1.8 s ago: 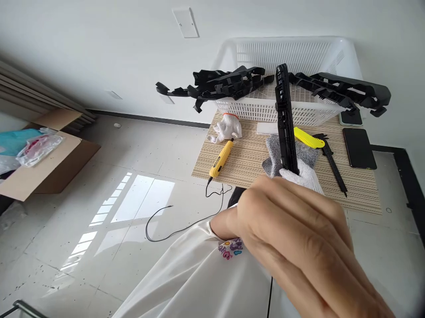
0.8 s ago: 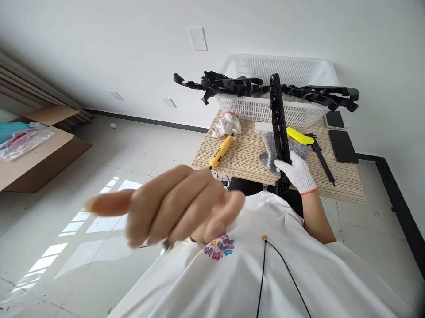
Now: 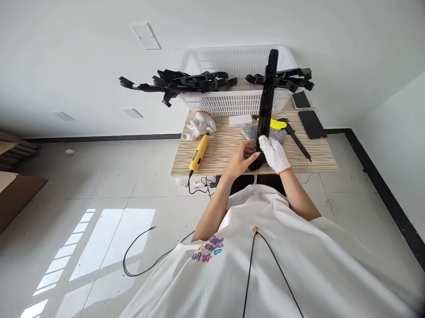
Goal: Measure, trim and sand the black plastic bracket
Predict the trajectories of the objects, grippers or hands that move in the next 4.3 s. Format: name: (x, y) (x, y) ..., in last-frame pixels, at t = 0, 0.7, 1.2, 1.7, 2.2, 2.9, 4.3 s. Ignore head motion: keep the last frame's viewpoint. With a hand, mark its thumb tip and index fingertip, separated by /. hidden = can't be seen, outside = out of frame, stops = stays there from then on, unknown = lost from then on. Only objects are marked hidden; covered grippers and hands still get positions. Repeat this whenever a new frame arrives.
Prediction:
long black plastic bracket: (266, 110) (246, 122) (246, 126) (247, 126) (253, 120) (256, 114) (253, 134)
black caliper: (295, 137) (295, 137) (295, 137) (295, 137) (295, 137) (295, 137) (282, 78)
left hand: (260, 154)/(255, 142) (251, 144)/(250, 148) (254, 146)/(252, 154) (252, 147)/(247, 157) (255, 142)/(253, 147) (252, 138)/(246, 153) (245, 147)/(249, 141)
right hand: (261, 136)/(257, 144) (257, 142)/(262, 155) (258, 144)/(259, 155) (255, 148)/(257, 156) (257, 142)/(261, 154) (254, 145)/(258, 155) (290, 92)/(290, 75)

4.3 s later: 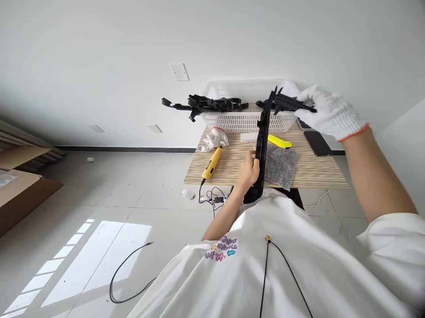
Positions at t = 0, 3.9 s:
long black plastic bracket: (262, 148) (252, 144)
black caliper: (290, 102) (267, 123)
left hand: (254, 160)/(258, 155) (251, 150)/(250, 147)
right hand: (296, 113)/(296, 101) (263, 129)/(278, 125)

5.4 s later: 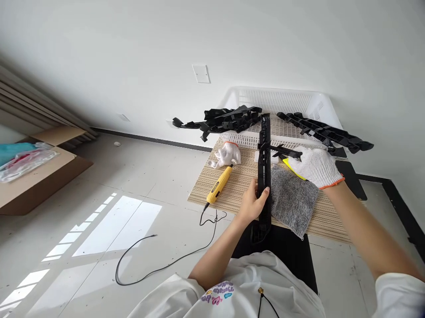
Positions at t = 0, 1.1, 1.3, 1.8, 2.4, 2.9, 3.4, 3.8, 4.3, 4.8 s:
long black plastic bracket: (264, 177) (267, 181) (268, 179) (269, 177) (269, 179) (269, 178) (265, 178) (260, 180) (257, 180) (263, 185)
black caliper: (286, 152) (285, 163) (285, 164) (288, 163) (289, 164) (287, 165) (280, 162) (275, 159) (271, 161) (280, 165)
right hand: (291, 156)/(296, 158) (288, 166)/(295, 140) (293, 166)/(298, 146) (291, 167)/(302, 163) (291, 166)/(301, 145) (292, 166)/(285, 155) (286, 166)/(275, 149) (280, 159)/(274, 151) (274, 165)/(265, 147) (281, 170)/(274, 158)

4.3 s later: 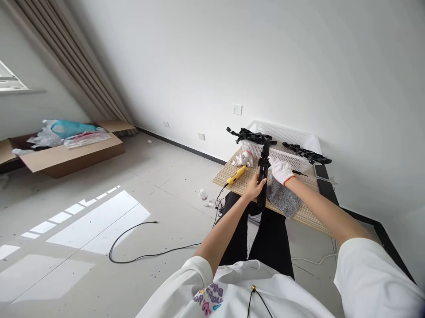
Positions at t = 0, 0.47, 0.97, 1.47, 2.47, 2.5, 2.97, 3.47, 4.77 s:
left hand: (267, 179)/(263, 181) (268, 185)/(264, 184) (265, 186)/(261, 186) (264, 188)/(260, 188) (263, 194)/(263, 186) (263, 194)/(264, 186) (262, 188)/(262, 185) stops
right hand: (276, 168)/(271, 157) (279, 171)/(276, 165) (278, 170)/(276, 168) (275, 174)/(275, 174) (271, 172)/(270, 172) (271, 171)/(269, 172) (275, 172)/(282, 175) unknown

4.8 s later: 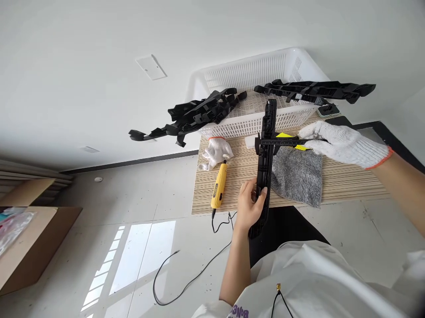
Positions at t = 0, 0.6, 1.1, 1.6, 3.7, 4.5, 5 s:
left hand: (265, 188)/(264, 179) (264, 186)/(263, 178) (260, 185)/(262, 177) (259, 184)/(261, 185) stops

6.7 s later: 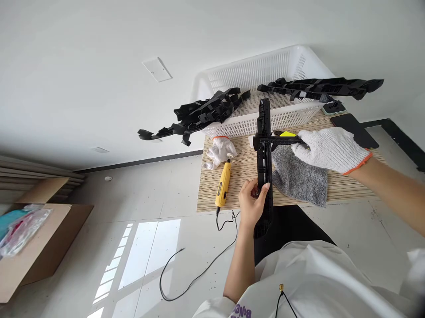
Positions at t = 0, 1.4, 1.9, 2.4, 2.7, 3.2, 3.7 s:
long black plastic bracket: (264, 166) (287, 108) (272, 114) (271, 120) (255, 124) (261, 125) (265, 129)
black caliper: (283, 140) (288, 96) (288, 113) (288, 128) (287, 133) (285, 129) (281, 135)
left hand: (269, 182)/(266, 185) (268, 188)/(262, 175) (265, 186)/(260, 173) (264, 186)/(259, 172) (258, 188)/(255, 175) (264, 187)/(258, 175) (263, 189)/(258, 177)
right hand: (295, 143)/(305, 137) (290, 122)/(295, 127) unknown

